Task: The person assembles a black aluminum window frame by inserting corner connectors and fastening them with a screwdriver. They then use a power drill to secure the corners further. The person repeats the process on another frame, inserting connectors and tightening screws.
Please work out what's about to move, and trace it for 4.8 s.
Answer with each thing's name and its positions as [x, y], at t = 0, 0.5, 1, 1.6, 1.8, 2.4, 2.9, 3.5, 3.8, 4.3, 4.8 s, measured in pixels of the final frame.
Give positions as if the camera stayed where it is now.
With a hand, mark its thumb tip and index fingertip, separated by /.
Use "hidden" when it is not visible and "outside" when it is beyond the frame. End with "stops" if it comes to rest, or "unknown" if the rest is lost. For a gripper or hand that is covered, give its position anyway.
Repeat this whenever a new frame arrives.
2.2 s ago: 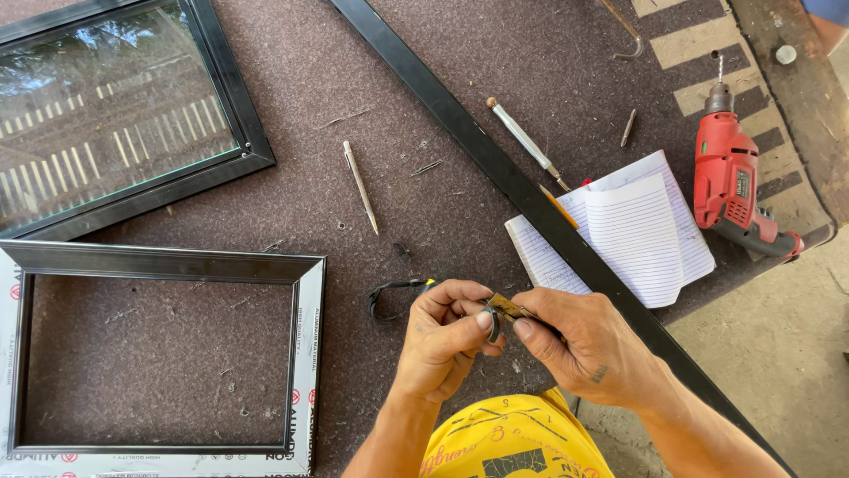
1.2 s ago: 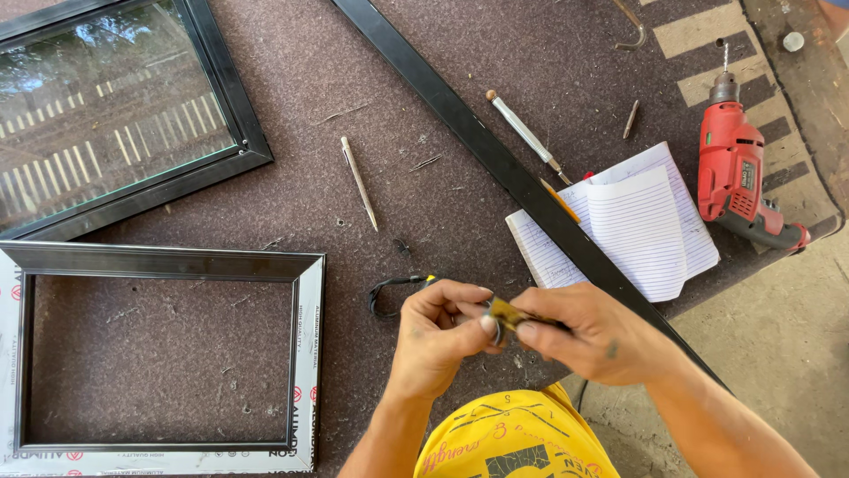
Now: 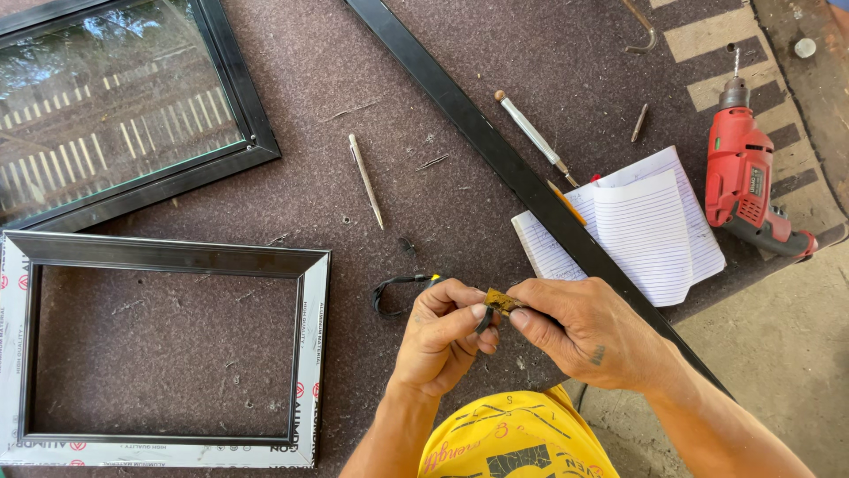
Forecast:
yellow and black utility knife: [525, 312] [536, 307] [538, 300] [538, 312] [540, 311] [542, 310] [536, 307] [545, 305] [545, 306] [539, 307] [548, 301]
small black plastic connector: [484, 320] [478, 311] [486, 302] [495, 305] [494, 306] [499, 305] [496, 303] [502, 295] [508, 302] stops
left hand: [477, 308]/[475, 300] [471, 300]/[476, 296] [489, 318]/[493, 299] [505, 314]/[499, 305] [507, 315]/[499, 306] [509, 316]/[502, 299] [507, 310]/[500, 298] [501, 308]/[505, 307] [498, 307]/[507, 305] [501, 309]/[509, 307] [498, 302]/[511, 306]
right hand: [513, 316]/[510, 310] [522, 308]/[517, 300] [512, 303]/[519, 300] [523, 319]/[539, 319] [526, 319]/[538, 318] [525, 317]/[542, 319] [517, 316]/[538, 320] [530, 312]/[561, 317] [530, 318]/[550, 317] [530, 319]/[545, 318] [539, 312]/[555, 310]

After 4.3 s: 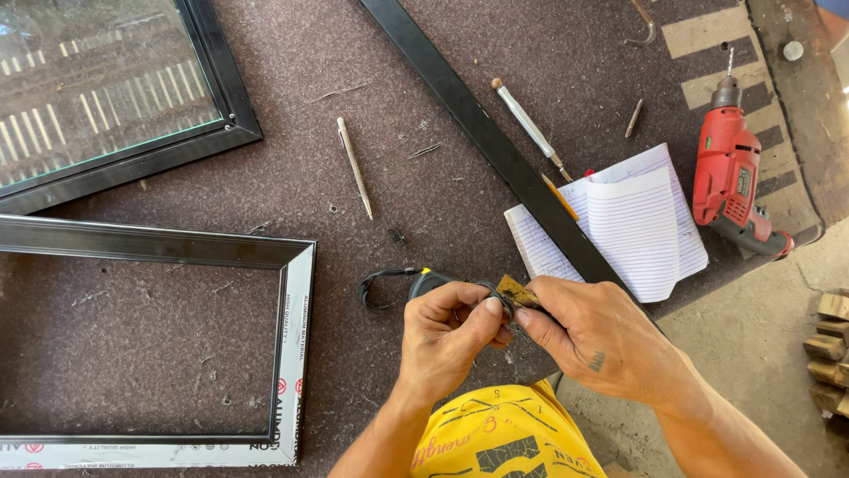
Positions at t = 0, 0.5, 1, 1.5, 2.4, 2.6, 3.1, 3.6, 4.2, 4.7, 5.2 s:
yellow and black utility knife: [539, 305] [549, 300] [544, 305] [544, 306] [558, 267] [506, 241] [496, 223] stops
small black plastic connector: [500, 299] [504, 301] [503, 306] [505, 305] [474, 291] [429, 313] [419, 287] [441, 279] [464, 320] [432, 333] [393, 366]
black aluminum frame with white film: [137, 344] [137, 344] [137, 344] [137, 344] [137, 344] [137, 344] [137, 344] [131, 336] outside [42, 435] [28, 456]
left hand: [493, 305]/[501, 303] [490, 298]/[503, 301] [490, 297]/[502, 301] [494, 298]/[507, 300] [471, 299]/[474, 300] [436, 324]/[430, 329] [422, 310]/[418, 297] [193, 207]/[90, 245] [99, 422]/outside outside outside/[144, 385]
right hand: [523, 316]/[538, 314] [534, 309]/[550, 307] [525, 315]/[548, 315] [525, 315]/[550, 314] [533, 264]/[547, 245] [479, 232]/[494, 193] [433, 292]/[431, 271] [445, 271]/[453, 249] [470, 326]/[462, 306] [438, 343]/[434, 319] [401, 374]/[402, 343]

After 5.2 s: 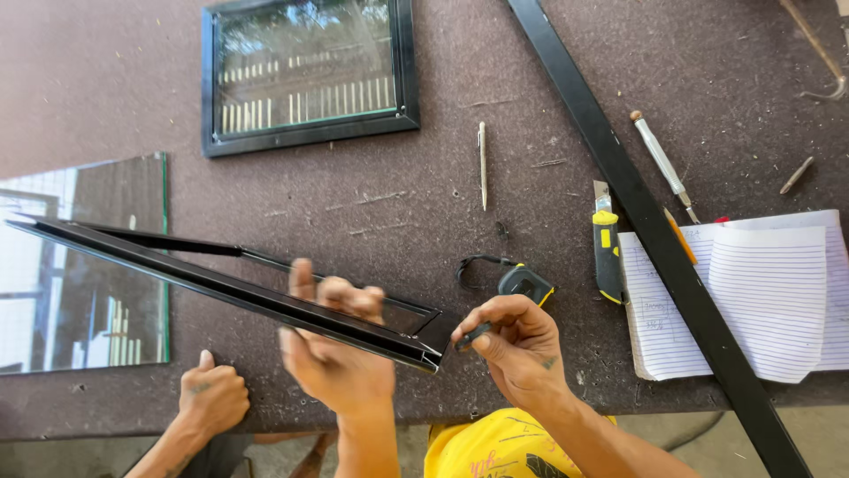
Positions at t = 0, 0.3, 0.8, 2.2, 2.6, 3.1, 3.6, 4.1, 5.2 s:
small black plastic connector: [474, 333] [490, 354] [467, 390] [461, 368] [483, 402] hidden hidden hidden hidden
black aluminum frame with white film: [239, 285] [240, 302] [241, 323] stops
left hand: [288, 327]/[308, 268] [405, 372]/[405, 329] [379, 425]/[389, 364] [405, 402]/[406, 355] [431, 410]/[416, 364] [445, 408]/[425, 368] [437, 405]/[418, 367] [435, 407]/[418, 365] [406, 410]/[410, 370]
right hand: [478, 343]/[487, 315] [500, 364]/[508, 335] [472, 398]/[488, 385] [463, 375]/[467, 361] [479, 408]/[482, 390] [474, 402]/[476, 385] [467, 389]/[469, 379] [470, 385]/[471, 377] [458, 391]/[460, 380]

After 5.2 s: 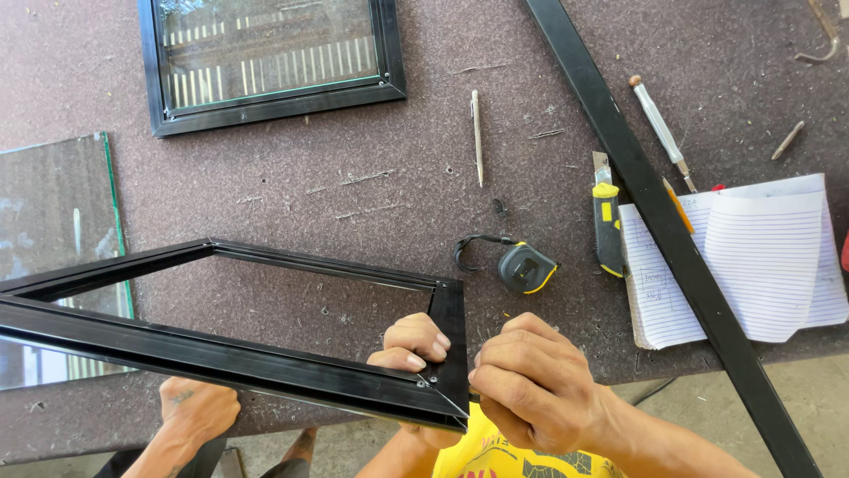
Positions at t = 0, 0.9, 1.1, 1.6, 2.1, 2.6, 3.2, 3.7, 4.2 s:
left hand: [419, 407]/[417, 362] [436, 392]/[414, 357] [459, 385]/[418, 359] [452, 389]/[425, 356] [446, 404]/[418, 359] [447, 402]/[421, 358] [439, 385]/[419, 359] [436, 393]/[415, 363] [441, 396]/[413, 360]
right hand: [473, 383]/[478, 374] [468, 391]/[474, 367] [473, 387]/[470, 364] [480, 384]/[473, 361] [480, 362]/[473, 367] [477, 371]/[478, 363] [478, 381]/[479, 364] [475, 387]/[477, 369] [470, 381]/[476, 368]

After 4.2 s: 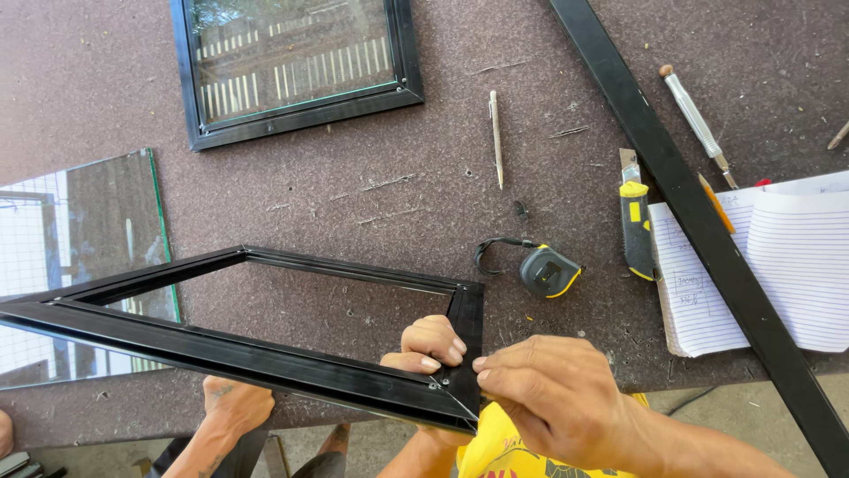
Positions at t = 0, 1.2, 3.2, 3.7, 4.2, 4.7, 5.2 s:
black aluminum frame with white film: [249, 331] [248, 318] hidden [327, 311] outside [304, 447] [305, 444]
left hand: [457, 402]/[431, 365] [451, 376]/[421, 347] unknown
right hand: [487, 387]/[491, 376] [470, 363]/[472, 346] outside unknown

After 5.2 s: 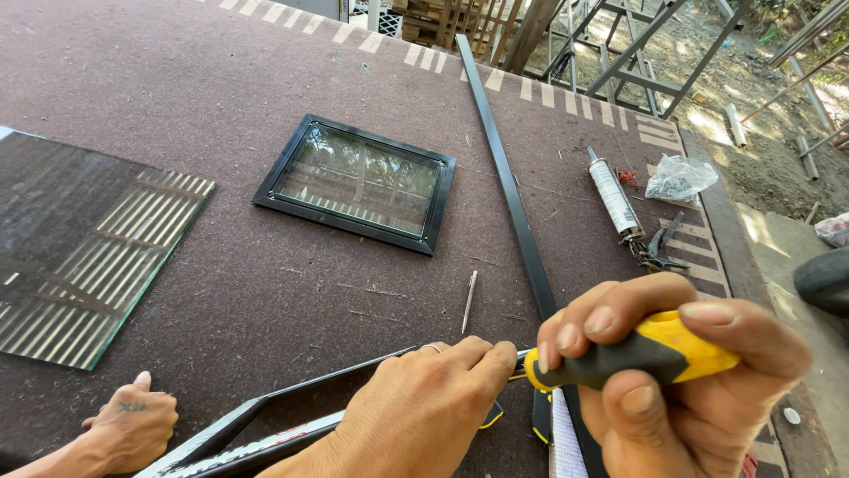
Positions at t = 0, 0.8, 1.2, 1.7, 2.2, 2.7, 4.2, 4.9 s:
black aluminum frame with white film: [325, 418] [315, 404] [305, 383] [316, 350] [309, 354] [312, 346] [344, 442] [348, 445]
yellow and black screwdriver: [610, 356] [625, 346] [561, 288] [519, 234] hidden hidden [692, 447] [644, 412]
left hand: [478, 410]/[495, 363] [522, 360]/[524, 303] [507, 335]/[525, 283] [499, 287]/[494, 259] [492, 290]/[486, 265] [483, 286]/[481, 267] [485, 459]/[481, 446] outside/[455, 475]
right hand: [630, 384]/[697, 333] [524, 383]/[591, 276] [495, 332]/[536, 220] [475, 175]/[512, 139] [417, 249]/[419, 254] [410, 237]/[427, 232] [846, 474]/outside [754, 400]/[741, 413]

